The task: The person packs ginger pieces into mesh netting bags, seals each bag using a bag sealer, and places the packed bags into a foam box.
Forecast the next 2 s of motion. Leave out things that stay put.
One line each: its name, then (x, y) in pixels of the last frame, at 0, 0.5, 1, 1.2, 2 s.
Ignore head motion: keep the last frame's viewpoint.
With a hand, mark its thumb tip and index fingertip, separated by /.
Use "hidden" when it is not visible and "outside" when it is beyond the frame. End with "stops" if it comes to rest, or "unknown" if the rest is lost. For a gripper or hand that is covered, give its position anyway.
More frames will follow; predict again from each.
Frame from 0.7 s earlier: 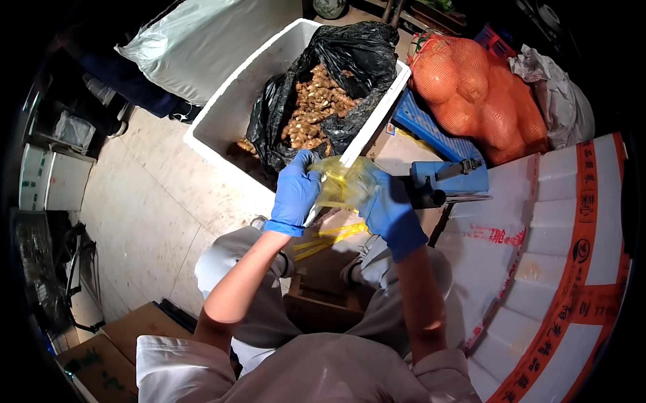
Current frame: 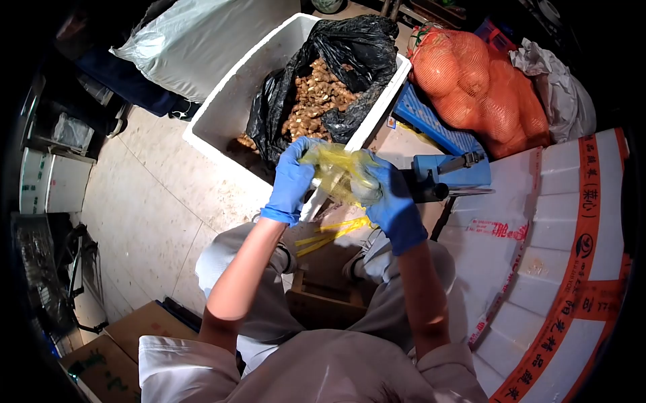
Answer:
left hand: (309, 156)/(316, 143) (319, 169)/(321, 147) (336, 167)/(331, 156) (314, 158)/(311, 152) (311, 151)/(322, 147)
right hand: (354, 181)/(360, 161) (367, 183)/(371, 163) (372, 169)/(374, 152) (359, 170)/(350, 163) (347, 173)/(347, 163)

